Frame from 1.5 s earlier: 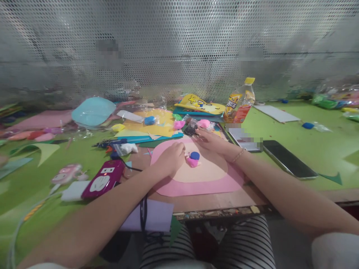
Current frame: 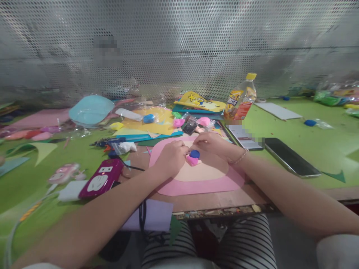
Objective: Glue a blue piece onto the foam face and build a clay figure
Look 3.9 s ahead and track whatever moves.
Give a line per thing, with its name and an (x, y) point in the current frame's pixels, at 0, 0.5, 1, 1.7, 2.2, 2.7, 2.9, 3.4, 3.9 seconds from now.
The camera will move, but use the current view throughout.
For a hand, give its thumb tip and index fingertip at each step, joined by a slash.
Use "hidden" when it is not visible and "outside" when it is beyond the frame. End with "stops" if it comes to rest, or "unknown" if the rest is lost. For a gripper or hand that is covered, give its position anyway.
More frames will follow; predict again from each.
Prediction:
pink clay in clear plastic bag: (205, 122) (205, 122) (202, 122) (197, 122) (184, 130) (184, 131) (184, 132) (183, 136) (183, 137)
left hand: (187, 153)/(192, 155) (185, 153)/(189, 153) (181, 151)/(188, 145) (183, 144)/(184, 131) (186, 137)/(185, 134) (185, 138)/(184, 135) (186, 139)/(185, 136) (189, 138)/(185, 135) (189, 138)/(186, 136)

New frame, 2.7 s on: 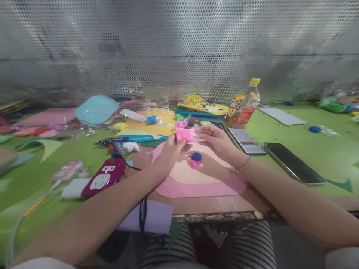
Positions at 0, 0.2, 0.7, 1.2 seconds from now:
right hand: (200, 135)/(200, 129) (199, 137)/(199, 130) (200, 139)/(200, 136) (198, 141)/(194, 135)

